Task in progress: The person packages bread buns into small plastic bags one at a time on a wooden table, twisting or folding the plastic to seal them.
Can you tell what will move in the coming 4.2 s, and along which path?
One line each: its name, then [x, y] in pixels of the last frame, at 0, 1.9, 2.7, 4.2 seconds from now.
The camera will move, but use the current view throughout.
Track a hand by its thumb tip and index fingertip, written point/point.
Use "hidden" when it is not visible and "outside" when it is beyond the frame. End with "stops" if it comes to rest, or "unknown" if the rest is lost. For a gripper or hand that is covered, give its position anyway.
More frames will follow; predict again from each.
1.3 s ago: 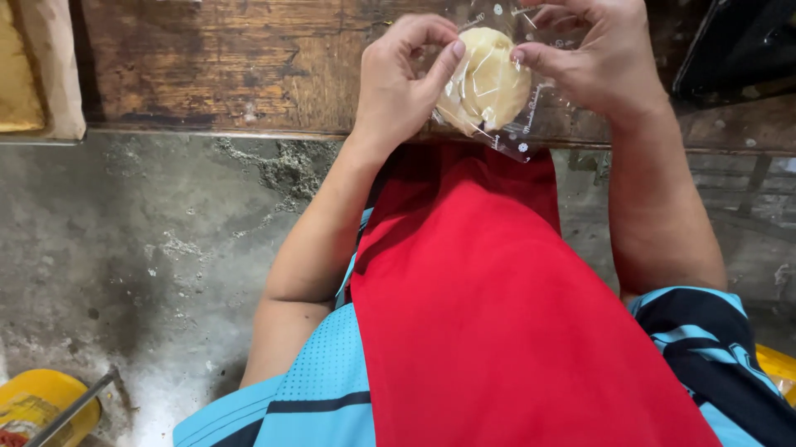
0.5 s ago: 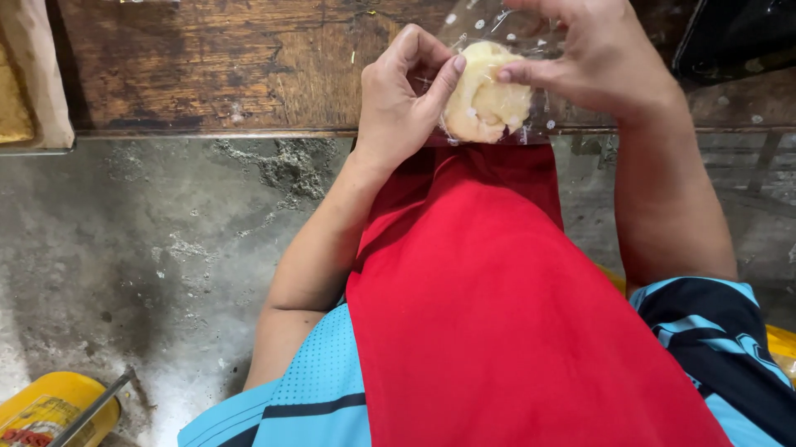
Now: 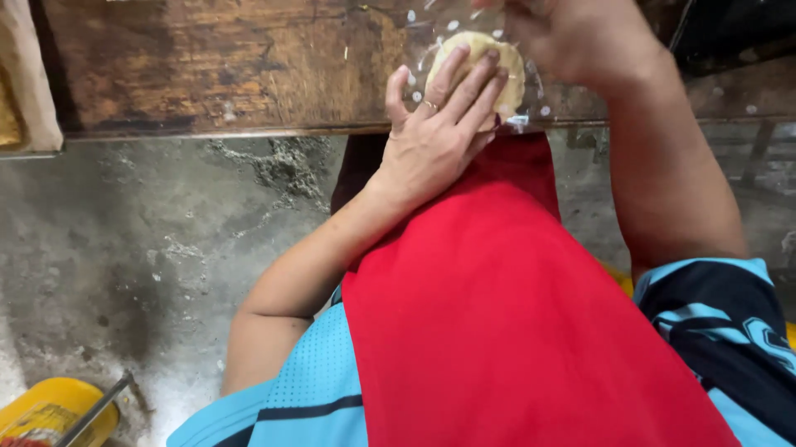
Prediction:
left hand: [489, 122]/[498, 70] [462, 134]/[471, 83] [455, 136]/[468, 94] [463, 101]/outside
right hand: [496, 26]/[491, 5] outside [500, 86]/[498, 97] [520, 84]/[534, 24]

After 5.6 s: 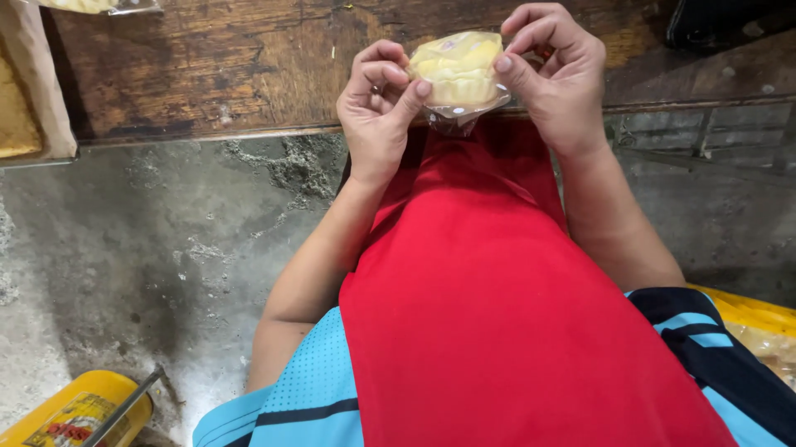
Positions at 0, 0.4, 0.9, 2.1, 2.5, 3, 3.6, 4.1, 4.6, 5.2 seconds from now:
bread bun in clear plastic wrapper: [456, 72] [452, 67] [454, 66] [469, 67] [486, 66] [473, 65] [478, 64] [479, 61] [470, 74] [451, 73]
left hand: [423, 88]/[403, 83] [445, 89]/[441, 65] [456, 87]/[447, 68] [459, 104]/[469, 89] [477, 106]/[484, 88] [474, 101]/[479, 87] [476, 97]/[491, 78] [488, 103]/[474, 52] [473, 98]/[459, 49] [468, 97]/[426, 15]
right hand: [495, 59]/[513, 59] [488, 74]/[481, 63] [471, 77]/[484, 56] [720, 31]/[713, 22] outside [697, 65]/[685, 73] [498, 72]/[508, 90] [519, 85]/[540, 76] outside/[793, 27] [757, 60]/[742, 62]

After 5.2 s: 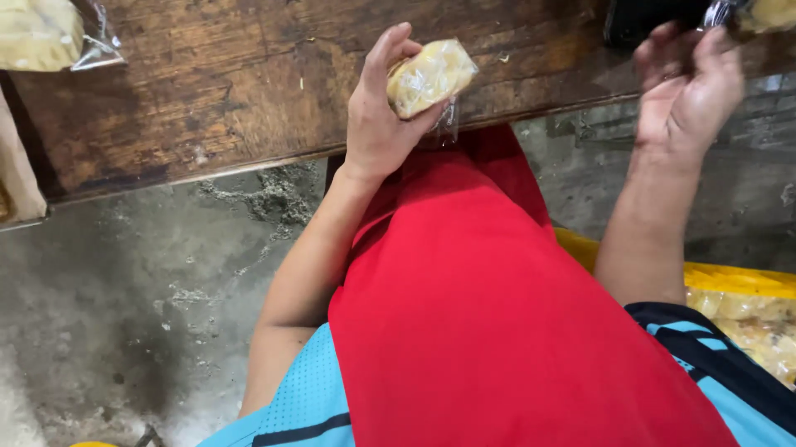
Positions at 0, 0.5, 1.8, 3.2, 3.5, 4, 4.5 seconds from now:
bread bun in clear plastic wrapper: [429, 78] [438, 87] [457, 55] [419, 75] [409, 74] [410, 74] [414, 80]
left hand: [448, 100]/[400, 27] [453, 110]/[417, 24] [388, 64]/outside [425, 100]/[408, 41] [385, 127]/[347, 59] [398, 94]/[385, 84] [426, 157]/[404, 85]
right hand: [717, 38]/[704, 41] [497, 66]/[507, 68] [478, 39]/[477, 2] [434, 97]/[441, 83] [465, 52]/[461, 34] [431, 71]/[441, 59] [460, 112]/[436, 70]

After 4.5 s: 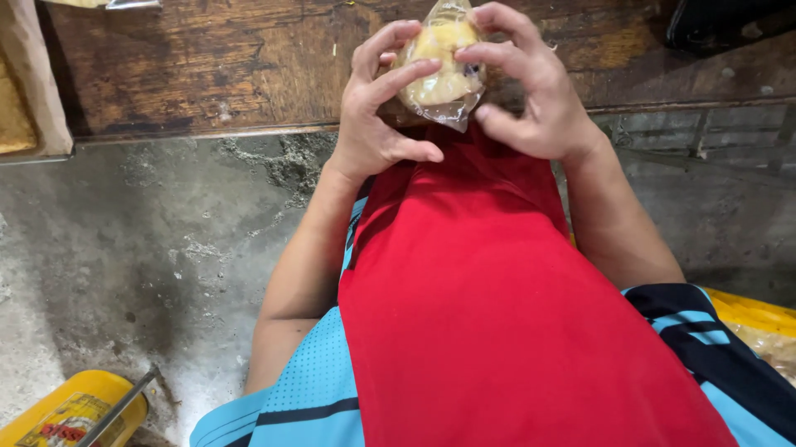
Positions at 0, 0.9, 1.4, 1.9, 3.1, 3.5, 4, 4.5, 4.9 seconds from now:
bread bun in clear plastic wrapper: [442, 67] [442, 78] [445, 83] [439, 64] [435, 66] [435, 67] [446, 58] [449, 63] [492, 55]
left hand: [444, 150]/[431, 72] [430, 71]/[443, 38] [440, 129]/[450, 92] [435, 106]/[440, 81] [445, 99]/[447, 73] [445, 107]/[430, 84] [434, 76]/[404, 72] [440, 93]/[412, 34] [448, 98]/[421, 20]
right hand: [485, 106]/[467, 59] [462, 70]/[460, 51] [518, 59]/[502, 71] outside [459, 67]/[465, 64] [455, 67]/[467, 55] [448, 70]/[472, 16] [478, 96]/[455, 30] [505, 94]/[499, 21]

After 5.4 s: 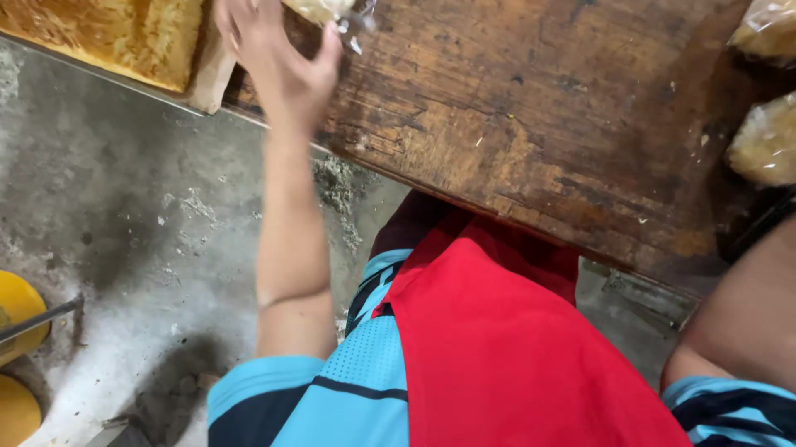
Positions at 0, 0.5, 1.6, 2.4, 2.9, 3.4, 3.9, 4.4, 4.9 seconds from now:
blueberry bun in clear plastic wrapper: [318, 7] [385, 22] [513, 154] [525, 162] [527, 162] [525, 157] [523, 163] [517, 162] [516, 169]
left hand: [333, 22]/outside [384, 53]/[390, 45] [533, 228]/[549, 200] [485, 226]/[492, 216] [511, 228]/[517, 200] [569, 202]/[577, 181] [543, 193]/[539, 174] [514, 173]/[504, 171] [529, 164]/[522, 159]
right hand: [671, 120]/[718, 72] [496, 88]/[513, 34] [584, 210]/[588, 199] [580, 182]/[583, 181] [584, 185]/[587, 181] [569, 186]/[579, 184] [586, 174]/[592, 167] unknown

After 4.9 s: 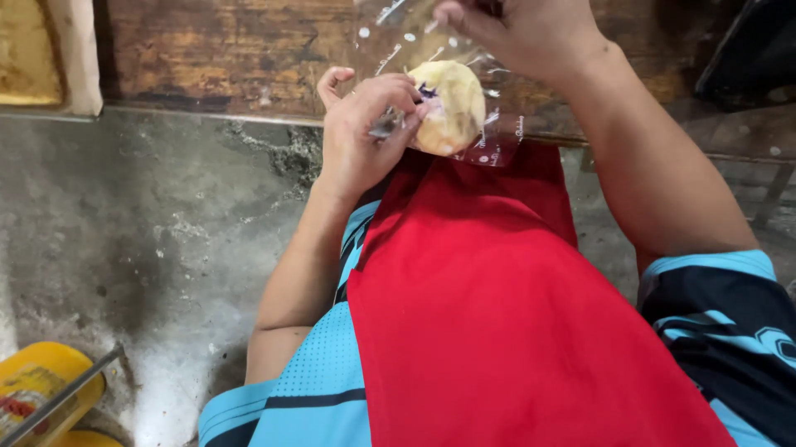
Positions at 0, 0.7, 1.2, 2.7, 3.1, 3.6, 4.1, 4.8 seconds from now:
blueberry bun in clear plastic wrapper: [440, 107] [431, 129] [433, 123] [460, 86] [460, 88] [456, 85] [451, 80] [440, 89]
left hand: [421, 112]/[408, 111] [398, 117]/[387, 115] [405, 130]/[407, 127] [442, 135]/[445, 105] [440, 132]/[447, 103] [440, 128]/[446, 101] [442, 124]/[445, 89] [463, 129]/[435, 92]
right hand: [455, 18]/[467, 11] [487, 51]/[474, 41] [452, 125]/[441, 76] outside outside [661, 133]/[656, 137] [465, 103]/[467, 109] [433, 80]/[438, 28]

